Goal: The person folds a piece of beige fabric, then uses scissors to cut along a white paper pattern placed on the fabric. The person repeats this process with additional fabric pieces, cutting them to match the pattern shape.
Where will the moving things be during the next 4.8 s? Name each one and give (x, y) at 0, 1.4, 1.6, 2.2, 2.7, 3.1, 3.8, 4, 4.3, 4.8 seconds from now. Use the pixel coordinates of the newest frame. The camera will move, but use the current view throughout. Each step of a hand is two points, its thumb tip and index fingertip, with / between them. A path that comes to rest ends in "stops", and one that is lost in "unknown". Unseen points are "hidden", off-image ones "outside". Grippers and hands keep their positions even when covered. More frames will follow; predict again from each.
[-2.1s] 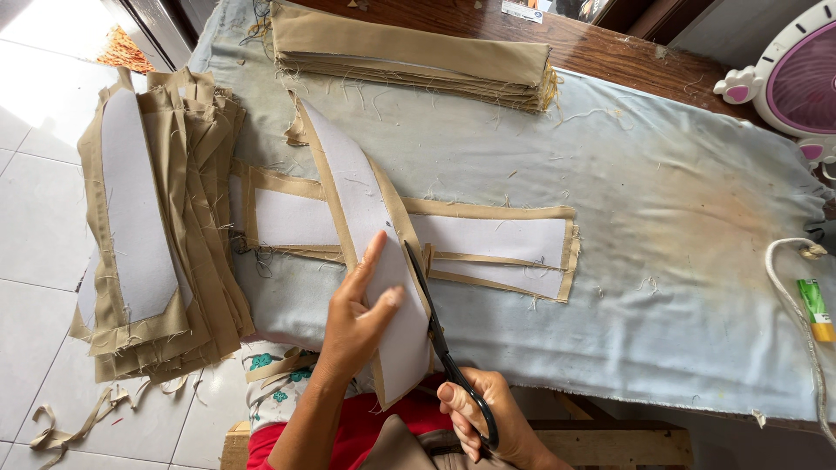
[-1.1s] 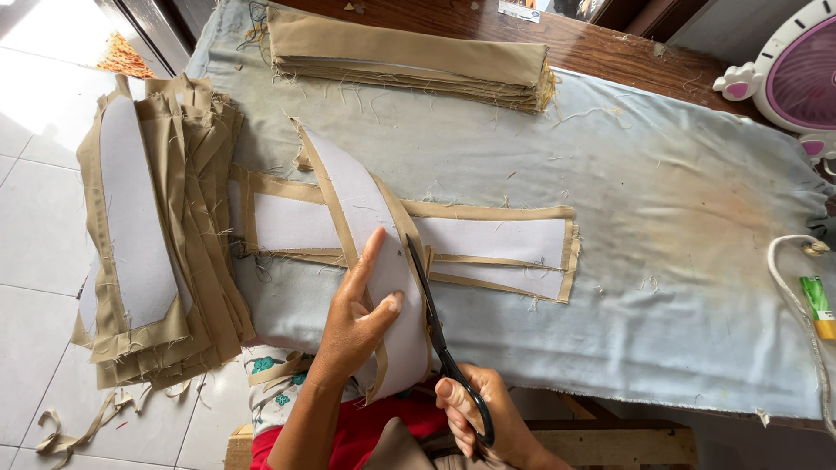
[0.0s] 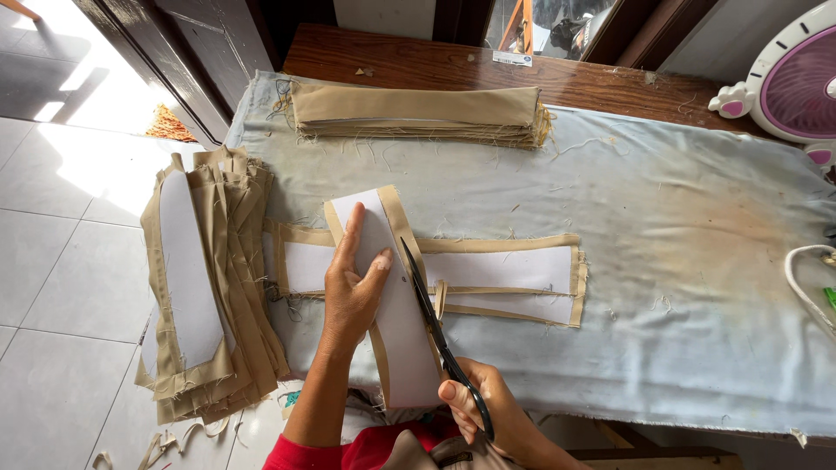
beige collar piece with white pattern: (392, 281) (387, 295) (395, 295) (399, 283) (396, 284) (398, 281) (405, 290) (407, 295) (408, 294) (410, 306)
left hand: (384, 253)/(361, 207) (377, 251)/(380, 229) (387, 270)/(375, 205) (395, 287)/(371, 212) (379, 271)/(377, 203) (382, 283)/(371, 203) (399, 283)/(381, 213) (399, 287)/(380, 217) (397, 289)/(377, 215) (397, 284)/(393, 230)
right hand: (434, 388)/(452, 398) (435, 378)/(449, 399) (441, 378)/(449, 397) (440, 374)/(454, 397) (442, 384)/(451, 399) (439, 375)/(457, 395) (446, 376)/(450, 396) (443, 375)/(454, 395) (438, 376)/(454, 397) (450, 378)/(449, 396)

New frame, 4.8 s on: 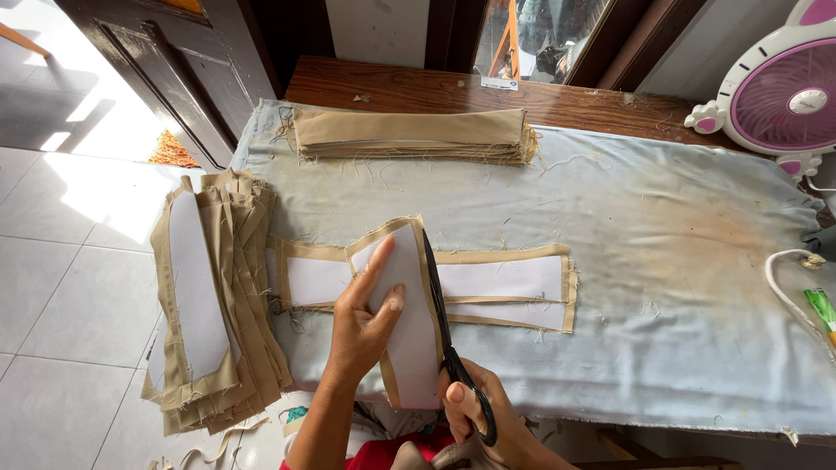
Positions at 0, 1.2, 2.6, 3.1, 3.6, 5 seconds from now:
black tailor scissors: (447, 339) (440, 342) (442, 319) (447, 311) (544, 187) (458, 316)
beige collar piece with white pattern: (409, 313) (405, 316) (410, 308) (410, 313) (456, 302) (314, 252)
left hand: (396, 293)/(392, 242) (388, 291)/(379, 244) (394, 289)/(391, 241) (397, 294)/(396, 247) (454, 353)/(446, 296) (385, 226)/(401, 216)
right hand: (448, 381)/(448, 401) (443, 392)/(437, 404) (438, 358)/(446, 379) (440, 350)/(450, 376) (505, 231)/(519, 252) (460, 365)/(463, 372)

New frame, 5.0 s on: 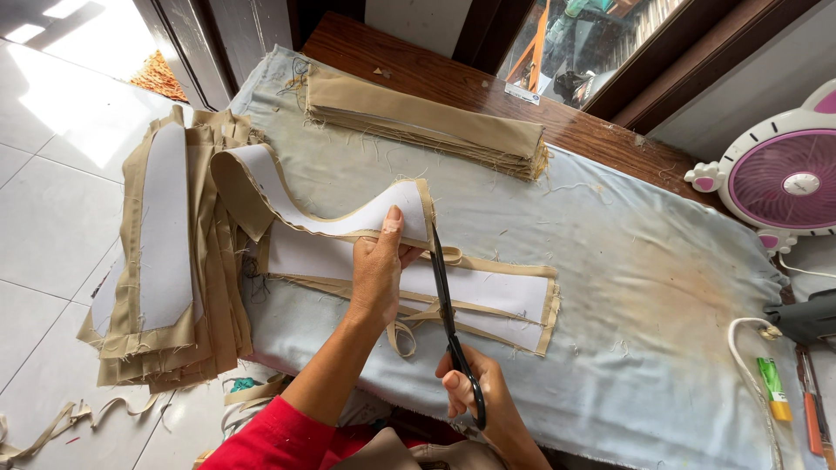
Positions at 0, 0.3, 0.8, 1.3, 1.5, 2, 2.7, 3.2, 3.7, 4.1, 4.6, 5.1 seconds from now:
black tailor scissors: (448, 321) (446, 321) (447, 323) (446, 325) (446, 323) (445, 327) (445, 326) (451, 321) (449, 324) (453, 318) (440, 336) (440, 328)
beige collar piece with white pattern: (313, 223) (311, 226) (312, 228) (313, 233) (314, 236) (316, 240) (319, 248) (325, 252) (326, 254) (327, 252) (286, 190) (286, 188)
left hand: (396, 213)/(412, 206) (393, 214)/(406, 203) (395, 217)/(410, 206) (393, 222)/(408, 210) (398, 227)/(416, 218) (398, 232)/(413, 218) (406, 247)/(420, 235) (417, 258)/(431, 258) (414, 262)/(429, 259) (420, 269)/(431, 284) (371, 185)/(401, 190) (379, 184)/(406, 187)
right hand: (442, 372)/(440, 379) (442, 372)/(438, 377) (439, 369)/(442, 383) (433, 374)/(439, 384) (440, 370)/(439, 383) (432, 368)/(438, 386) (433, 369)/(439, 384) (441, 366)/(440, 377) (436, 364)/(441, 388) (443, 359)/(443, 382) (441, 389)/(442, 400) (436, 372)/(443, 389)

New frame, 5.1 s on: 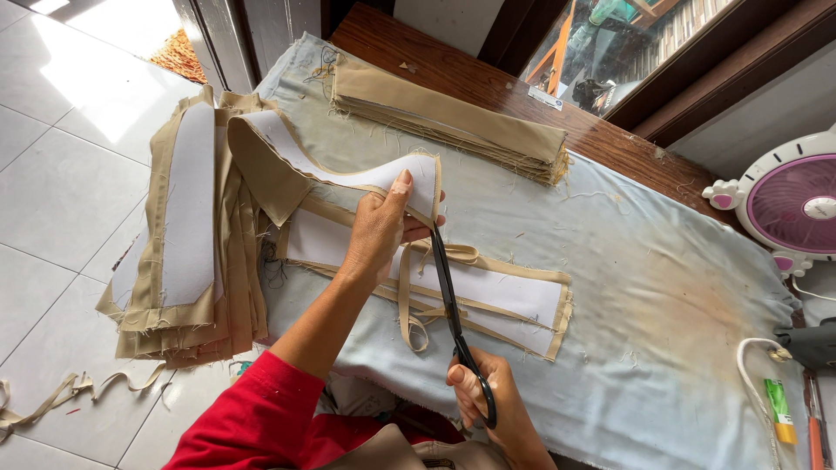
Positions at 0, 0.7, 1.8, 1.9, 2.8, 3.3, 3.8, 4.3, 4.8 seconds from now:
black tailor scissors: (455, 324) (453, 322) (599, 119) (603, 83) (468, 328) (465, 323) (466, 322) (481, 327) (584, 241)
beige collar piece with white pattern: (313, 174) (313, 169) (377, 145) (394, 124) (407, 166) stops
left hand: (406, 176)/(431, 182) (406, 173)/(433, 181) (227, 183)/(211, 168) (259, 214)/(245, 203) (398, 193)/(425, 211) (397, 192)/(425, 209) (397, 193)/(426, 210) (391, 191)/(419, 199) (389, 214)/(390, 217)
right hand: (448, 367)/(453, 384) (440, 367)/(452, 386) (558, 142)/(559, 159) (566, 100)/(566, 107) (472, 380)/(472, 386) (462, 371)/(475, 388) (464, 371)/(479, 385) (473, 368)/(480, 377) (595, 282)/(601, 262)

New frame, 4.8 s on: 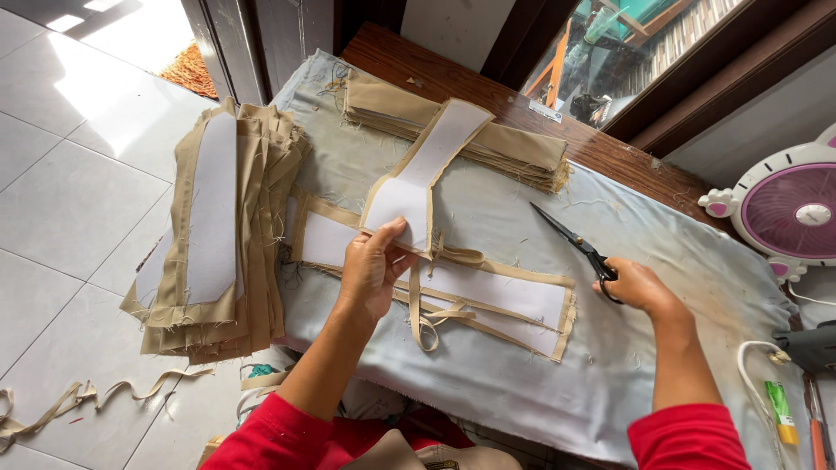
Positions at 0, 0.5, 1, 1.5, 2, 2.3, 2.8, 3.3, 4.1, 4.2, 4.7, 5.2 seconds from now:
beige collar piece with white pattern: (418, 179) (457, 209) (446, 269) (427, 265) (420, 285) (430, 289) (432, 296) (416, 302) (414, 301) (413, 301) (405, 300) (420, 309)
left hand: (401, 222)/(401, 225) (474, 279)/(470, 275) (369, 195)/(365, 198) (393, 214)/(396, 203) (403, 223)/(396, 236) (428, 221)/(396, 240) (412, 249)/(422, 242) (417, 236)/(419, 231) (432, 241)/(431, 226) (426, 241)/(419, 221) (426, 240)/(422, 233) (441, 259)/(429, 216)
right hand: (598, 288)/(603, 269) (455, 230)/(453, 229) (508, 317)/(499, 314) (430, 203)/(422, 209) (415, 248)/(421, 210) (420, 242)/(409, 236) (442, 239)/(440, 215) (412, 265)/(413, 254) (453, 208)/(454, 195) (439, 211)/(442, 204) (435, 214)/(439, 207) (415, 256)/(388, 252)

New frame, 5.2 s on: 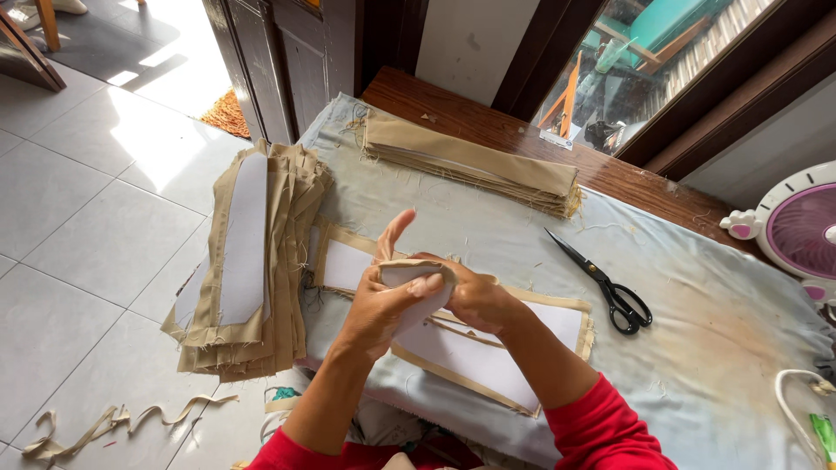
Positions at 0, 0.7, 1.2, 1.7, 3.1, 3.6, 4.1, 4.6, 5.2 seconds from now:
beige collar piece with white pattern: (425, 326) (430, 351) (478, 286) (478, 280) (501, 283) (495, 288) (472, 301) (460, 303) (475, 307)
left hand: (441, 278)/(431, 240) (445, 352)/(446, 299) (432, 351)/(426, 325) (392, 264)/(392, 254) (430, 308)/(425, 268) (398, 252)/(387, 262) (371, 249)/(362, 253) (399, 247)/(403, 242) (416, 256)/(420, 257)
right hand: (419, 277)/(396, 274) (406, 354)/(408, 336) (438, 309)/(434, 314) (416, 294)/(408, 295) (440, 261)/(447, 256) (442, 263)/(450, 268) (396, 302)/(404, 300) (399, 309)/(397, 299) (423, 261)/(421, 252)

